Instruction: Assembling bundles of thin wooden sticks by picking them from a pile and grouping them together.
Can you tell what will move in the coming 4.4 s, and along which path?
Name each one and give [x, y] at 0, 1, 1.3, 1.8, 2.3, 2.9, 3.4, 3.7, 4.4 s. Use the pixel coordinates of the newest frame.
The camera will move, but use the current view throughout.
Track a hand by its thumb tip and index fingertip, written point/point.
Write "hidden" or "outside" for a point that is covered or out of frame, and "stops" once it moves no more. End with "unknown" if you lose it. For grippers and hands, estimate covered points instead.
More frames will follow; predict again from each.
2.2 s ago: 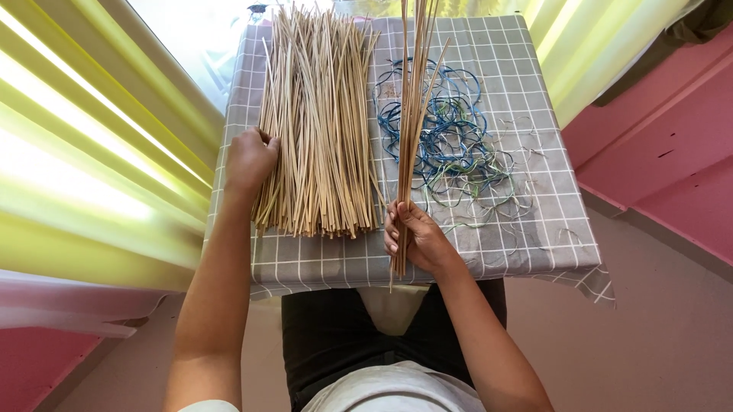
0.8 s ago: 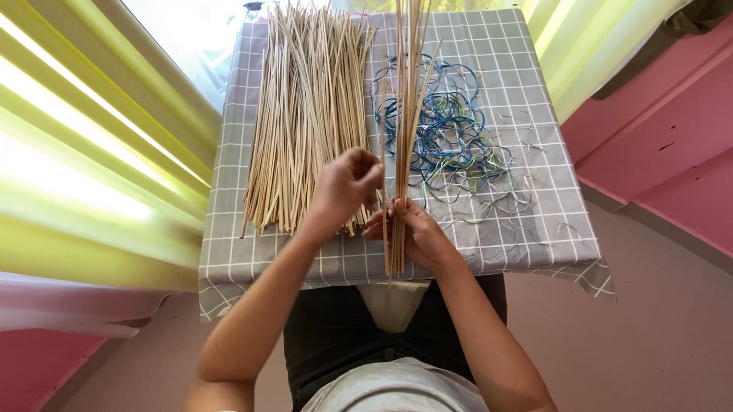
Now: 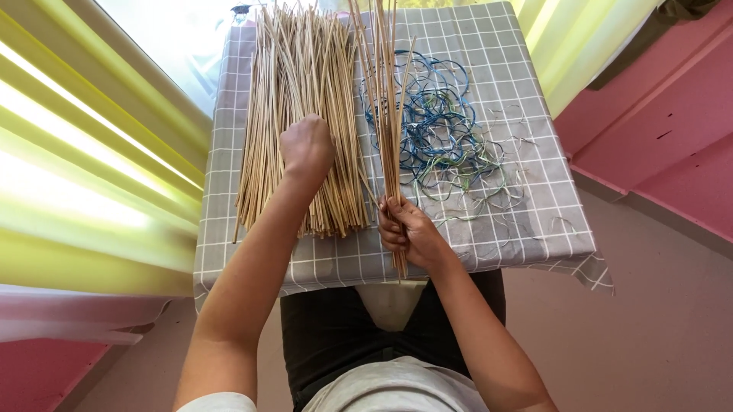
thin wooden stick: hidden hidden hidden [319, 113] [385, 144] hidden hidden hidden hidden
left hand: [328, 143]/[317, 144] [368, 158]/[362, 169] [325, 151]/[317, 150] [338, 132]/[330, 136] [388, 165]/[381, 171] [309, 141]/[297, 146] [298, 140]/[291, 151] [306, 139]/[311, 145] [330, 157]/[326, 161]

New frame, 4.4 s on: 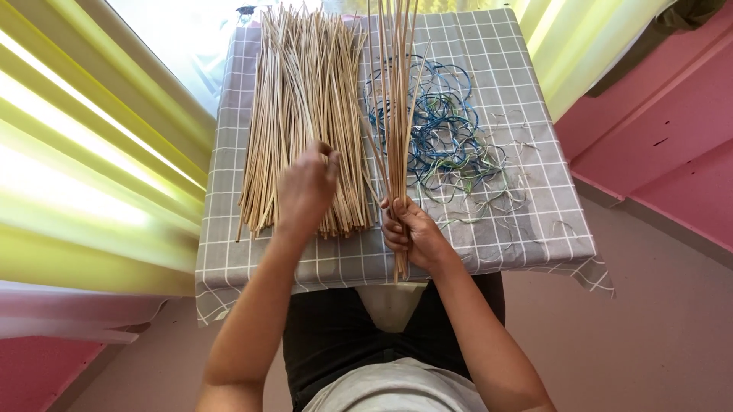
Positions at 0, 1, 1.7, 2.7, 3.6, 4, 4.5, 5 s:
bundle of thin wooden sticks: [397, 133] [400, 132] [398, 132] [406, 133] [401, 133] [403, 133] [412, 135] [411, 133]
left hand: [335, 158]/[330, 162] [313, 125]/[308, 129] [335, 152]/[318, 157] [398, 184]/[394, 184] [310, 150]/[299, 159] [303, 133]/[302, 138] [399, 193]/[394, 194] [304, 165]/[297, 168]

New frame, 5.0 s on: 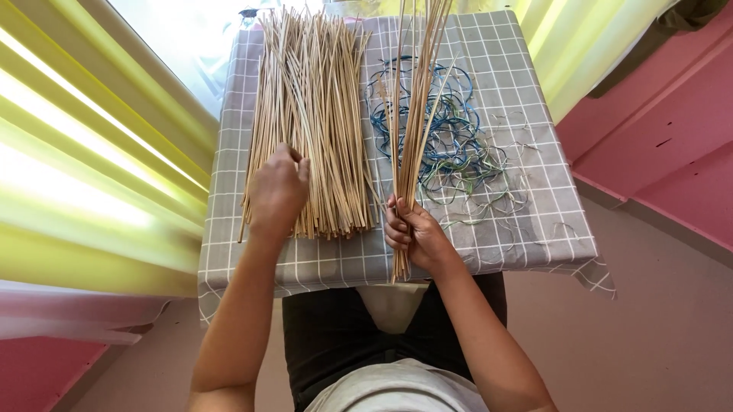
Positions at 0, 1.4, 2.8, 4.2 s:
bundle of thin wooden sticks: [412, 135] [410, 135] [410, 141] [407, 154]
thin wooden stick: hidden hidden [388, 149] [377, 160]
left hand: [305, 166]/[299, 169] [361, 173]/[359, 177] [385, 182]/[382, 179] [380, 185]/[378, 184]

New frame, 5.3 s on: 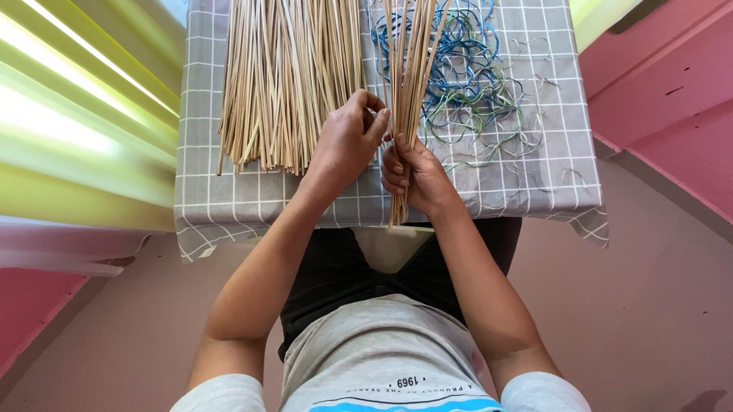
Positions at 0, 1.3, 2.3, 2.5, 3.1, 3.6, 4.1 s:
left hand: [388, 113]/[386, 113] [386, 113]/[384, 113] [346, 89]/[344, 94] [318, 79]/[308, 85] [319, 99]/[310, 106] [327, 84]/[306, 104] [321, 82]/[296, 91]

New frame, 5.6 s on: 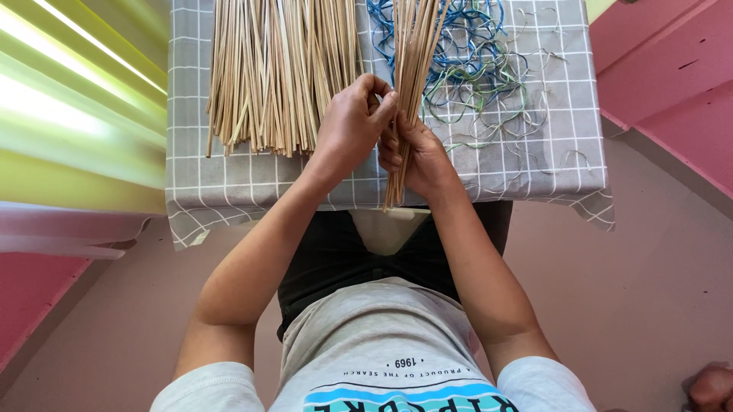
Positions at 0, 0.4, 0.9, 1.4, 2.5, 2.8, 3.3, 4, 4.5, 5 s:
bundle of thin wooden sticks: [412, 63] [411, 63] [411, 63] [412, 62] outside outside outside outside outside outside
left hand: [395, 95]/[388, 103] [393, 94]/[385, 99] [395, 96]/[388, 102] [389, 95]/[380, 100] [398, 168]/[415, 144] [404, 176]/[431, 145] [301, 21]/[295, 37] outside outside [307, 47]/[284, 48]
right hand: [400, 113]/[390, 128] [398, 116]/[387, 119] [399, 116]/[389, 124] [400, 114]/[389, 119] [395, 54]/[380, 61] outside outside outside/[374, 1] outside/[372, 15] outside/[369, 7]

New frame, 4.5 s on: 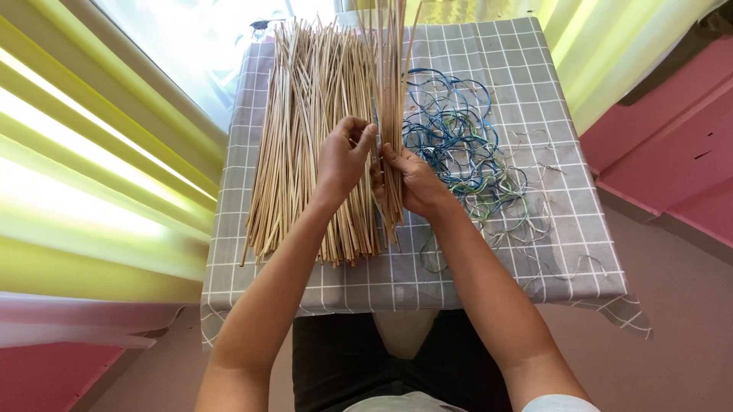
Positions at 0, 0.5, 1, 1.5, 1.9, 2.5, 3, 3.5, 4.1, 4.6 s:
bundle of thin wooden sticks: [391, 92] [390, 94] [390, 95] [395, 95] [396, 93] [378, 98] [386, 93] [413, 91] [390, 131] [392, 133]
thin wooden stick: hidden hidden hidden [318, 122] [359, 124] [370, 124] hidden hidden hidden hidden
left hand: [375, 129]/[373, 135] [330, 175]/[311, 175] [314, 163]/[306, 167] [312, 128]/[315, 126] [356, 129]/[354, 126] [376, 129]/[369, 122] [342, 128]/[349, 138] [336, 182]/[320, 189] [327, 174]/[317, 181] [339, 171]/[334, 178]
right hand: [385, 144]/[380, 155] [393, 141]/[379, 148] [393, 143]/[378, 150] [394, 143]/[384, 148] [397, 137]/[383, 149] [376, 150]/[384, 167] [377, 146]/[374, 161] [405, 145]/[397, 157] [389, 191]/[382, 201] [388, 192]/[381, 203]

